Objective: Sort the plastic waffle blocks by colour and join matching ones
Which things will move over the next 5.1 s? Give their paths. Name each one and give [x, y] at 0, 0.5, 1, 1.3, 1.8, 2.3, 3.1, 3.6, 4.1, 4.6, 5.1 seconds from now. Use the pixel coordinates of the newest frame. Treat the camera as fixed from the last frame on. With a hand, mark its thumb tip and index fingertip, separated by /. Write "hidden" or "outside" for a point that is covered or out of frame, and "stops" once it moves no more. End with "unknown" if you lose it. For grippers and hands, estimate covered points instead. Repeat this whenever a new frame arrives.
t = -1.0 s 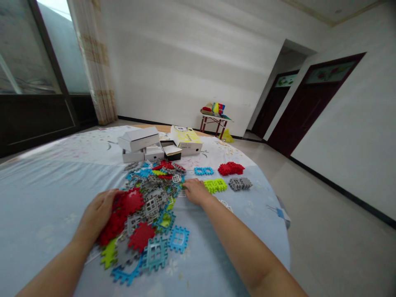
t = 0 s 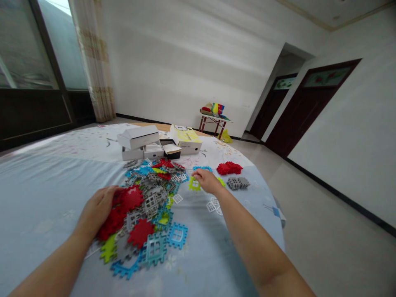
small white window insert: [178, 198] [178, 198] [178, 198] [178, 200] [186, 199] [223, 196] hidden hidden hidden hidden hidden
bright blue window block: [178, 235] [178, 235] [178, 235] [178, 235] [178, 235] [178, 235] [179, 235] [185, 211] [196, 192] [206, 167] [206, 169]
left hand: [114, 189]/[123, 191] [115, 189]/[123, 190] [115, 189]/[123, 190] [115, 189]/[123, 190] [114, 189]/[122, 191] [114, 188]/[120, 189] [152, 185]/[152, 180] [114, 176]/[113, 174] [106, 178]/[108, 178] [105, 179]/[109, 180] [104, 179]/[109, 181]
right hand: [194, 177]/[190, 178] [193, 199]/[190, 186] [196, 194]/[191, 184] [178, 206]/[174, 199] [185, 202]/[181, 198] [221, 192]/[217, 189] [181, 257]/[174, 235] [190, 210]/[190, 197] [197, 201]/[195, 187] [211, 171]/[207, 164] [214, 169]/[213, 165]

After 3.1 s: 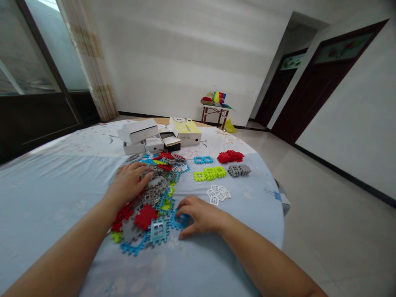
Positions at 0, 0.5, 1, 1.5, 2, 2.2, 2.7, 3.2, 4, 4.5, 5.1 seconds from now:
bright blue window block: [179, 219] [185, 198] [195, 180] [206, 156] [206, 158] [206, 158] [206, 158] hidden hidden hidden hidden
left hand: [152, 175]/[152, 170] [116, 168]/[115, 167] [109, 171]/[112, 171] [108, 172]/[113, 172] [108, 172]/[114, 173] stops
right hand: [182, 237]/[175, 219] [189, 196]/[189, 184] [197, 188]/[195, 175] [211, 159]/[207, 153] [214, 157]/[213, 154] [212, 160]/[210, 158] [211, 162]/[205, 159] [207, 161]/[202, 154] [207, 165]/[199, 155] [201, 166]/[192, 160] [176, 193]/[174, 191]

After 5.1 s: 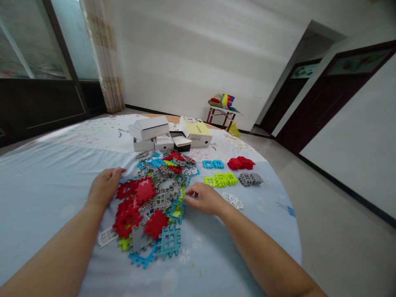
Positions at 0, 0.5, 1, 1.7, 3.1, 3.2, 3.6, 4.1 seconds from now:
teal frame block: [176, 211] [176, 211] [182, 214] [199, 191] hidden hidden hidden hidden
grey frame block: hidden hidden hidden hidden [189, 161] [189, 161] [182, 159] [182, 171]
right hand: [188, 199]/[186, 196] [194, 201]/[193, 201] [186, 214]/[182, 205] [200, 200]/[199, 195] [199, 163]/[196, 157] [193, 165]/[191, 157] [185, 166]/[183, 157] [184, 180]/[179, 169]

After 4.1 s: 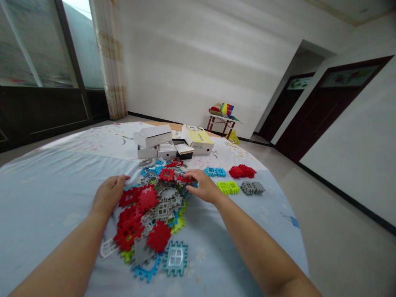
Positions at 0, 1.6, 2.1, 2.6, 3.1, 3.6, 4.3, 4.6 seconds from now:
grey frame block: [186, 179] [217, 190] [249, 184] hidden hidden hidden hidden hidden
solid blue waffle block: hidden [197, 199] [197, 199] [197, 199] [199, 199] [199, 198] [205, 205] [206, 206]
right hand: [188, 188]/[183, 177] [216, 200]/[211, 181] [255, 190]/[249, 176] [242, 186]/[235, 175] [196, 208]/[196, 192] [198, 210]/[195, 183] [204, 220]/[197, 194] [208, 217]/[199, 198]

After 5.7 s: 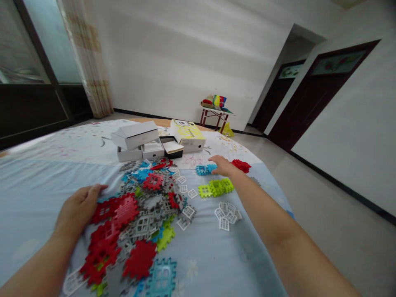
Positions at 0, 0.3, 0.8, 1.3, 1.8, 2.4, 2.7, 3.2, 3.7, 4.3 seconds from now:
small white window insert: [192, 194] [192, 194] [192, 194] [194, 193] [210, 197] hidden hidden hidden hidden hidden
grey lattice waffle block: [189, 212] [189, 212] [189, 212] [189, 212] [189, 212] [189, 212] [191, 212] [204, 223] [203, 237] [212, 241]
left hand: [99, 187]/[105, 187] [99, 186]/[106, 186] [163, 186]/[164, 180] [198, 196]/[194, 192] [216, 197]/[212, 200] [198, 215]/[194, 213] [196, 220]/[198, 215] [207, 214]/[205, 215] [214, 253]/[206, 223] [217, 261]/[217, 223]
right hand: [213, 173]/[208, 161] [224, 178]/[220, 176] [236, 191]/[232, 191] stops

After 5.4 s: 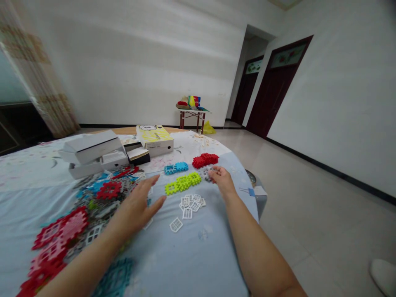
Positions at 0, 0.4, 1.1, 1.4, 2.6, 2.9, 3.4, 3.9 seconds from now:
grey lattice waffle block: [209, 174] [219, 170] hidden hidden hidden hidden hidden hidden
teal block with arched window: [116, 278] [116, 278] [116, 278] [116, 278] [114, 286] [120, 277] [159, 215] [168, 193]
left hand: [163, 198]/[160, 177] [128, 204]/[130, 191] [101, 197]/[101, 191] [73, 196]/[73, 194] [59, 210]/[62, 211] stops
right hand: [209, 171]/[211, 167] [224, 164]/[225, 163] [190, 173]/[188, 171] [146, 220]/[147, 215] outside/[113, 272] outside/[109, 287] [159, 211]/[160, 203] [166, 203]/[163, 186]

